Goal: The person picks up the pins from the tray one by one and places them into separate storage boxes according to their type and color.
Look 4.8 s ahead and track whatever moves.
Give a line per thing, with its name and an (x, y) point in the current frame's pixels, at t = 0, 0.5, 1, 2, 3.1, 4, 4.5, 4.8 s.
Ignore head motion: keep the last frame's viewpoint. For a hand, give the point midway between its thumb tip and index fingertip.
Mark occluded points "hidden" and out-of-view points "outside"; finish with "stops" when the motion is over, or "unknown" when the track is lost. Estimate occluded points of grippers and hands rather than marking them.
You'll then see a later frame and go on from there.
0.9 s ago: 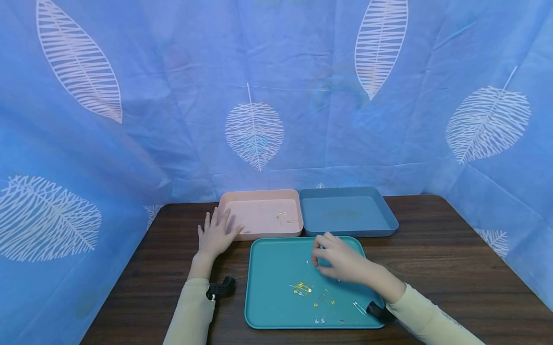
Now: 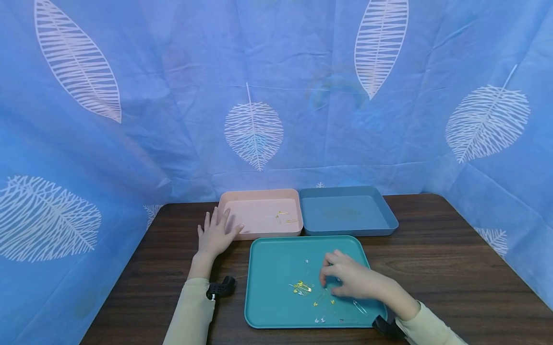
small gold safety pin: (332, 302) (332, 302) (332, 302) (332, 297) (314, 266) (298, 236) (291, 223) (286, 217)
right hand: (334, 290) (335, 296) (336, 295) (343, 294) (323, 264) (307, 237) (300, 223) (295, 216)

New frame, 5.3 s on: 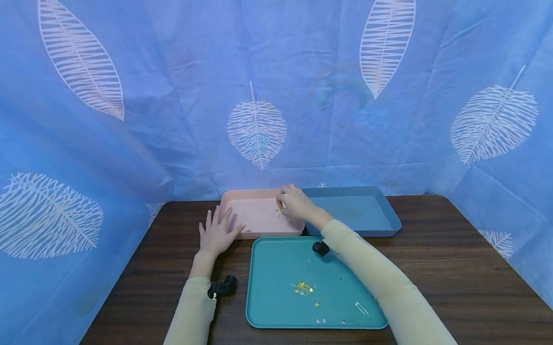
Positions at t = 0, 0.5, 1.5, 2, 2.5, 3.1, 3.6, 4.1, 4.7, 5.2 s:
small gold safety pin: (280, 209) (270, 202) stops
right hand: (289, 209) (280, 204) (284, 194) (286, 196) (292, 201) (304, 216) (315, 232) (324, 250) (327, 277) (327, 292)

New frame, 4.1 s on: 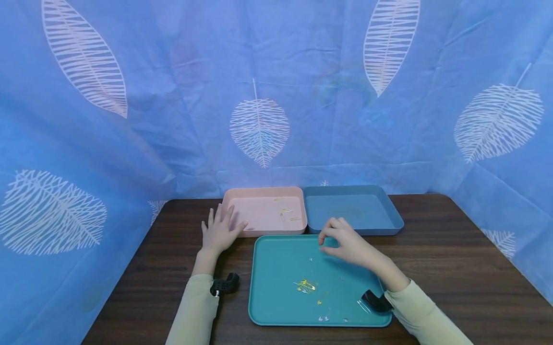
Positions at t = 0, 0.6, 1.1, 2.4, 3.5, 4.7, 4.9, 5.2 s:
small gold safety pin: (319, 302) (319, 302) (319, 302) (319, 302) (313, 275) (299, 238) (295, 233) (291, 225)
right hand: (326, 249) (330, 276) (329, 291) (336, 298) (322, 277) (306, 240) (303, 233) (298, 223)

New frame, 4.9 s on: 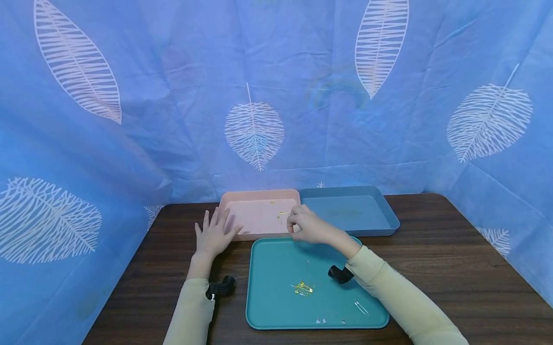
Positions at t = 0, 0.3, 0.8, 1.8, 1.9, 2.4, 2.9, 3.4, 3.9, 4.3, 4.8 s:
small gold safety pin: (291, 235) (287, 227) (281, 212) (276, 200) stops
right hand: (299, 235) (294, 225) (290, 211) (286, 200) (286, 199) (287, 196) (288, 195) (289, 200) (292, 209) (299, 222) (309, 242)

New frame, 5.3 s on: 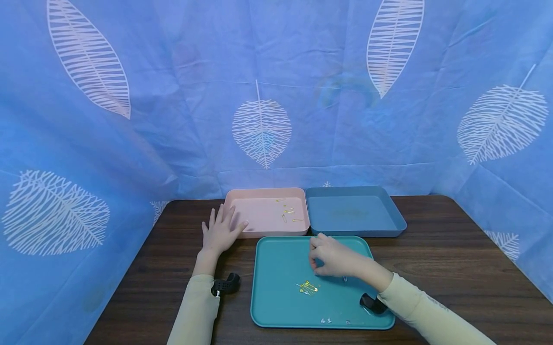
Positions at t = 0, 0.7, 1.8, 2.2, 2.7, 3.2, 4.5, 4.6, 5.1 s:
large gold safety pin: (309, 287) (309, 287) (315, 282) (320, 281) (323, 283) (323, 283) (315, 277) stops
thin gold safety pin: hidden hidden hidden hidden hidden (324, 279) (313, 258) (311, 255) (300, 242)
right hand: (321, 272) (326, 283) (332, 279) (337, 273) (341, 276) (334, 281) (321, 258) (319, 255) (307, 241)

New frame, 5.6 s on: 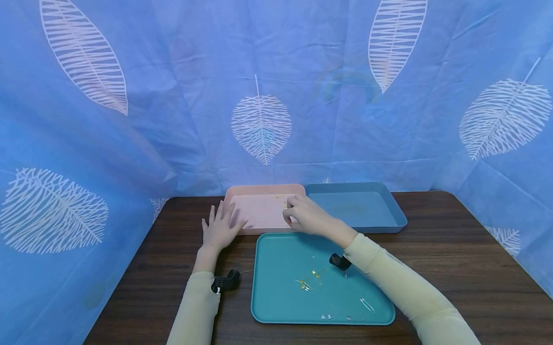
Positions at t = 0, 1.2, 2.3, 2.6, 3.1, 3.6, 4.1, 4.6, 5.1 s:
thin gold safety pin: (289, 224) (275, 200) (272, 194) stops
right hand: (296, 224) (284, 201) (281, 194) (281, 194) (285, 197) (292, 204) (303, 220) (318, 237) (331, 260)

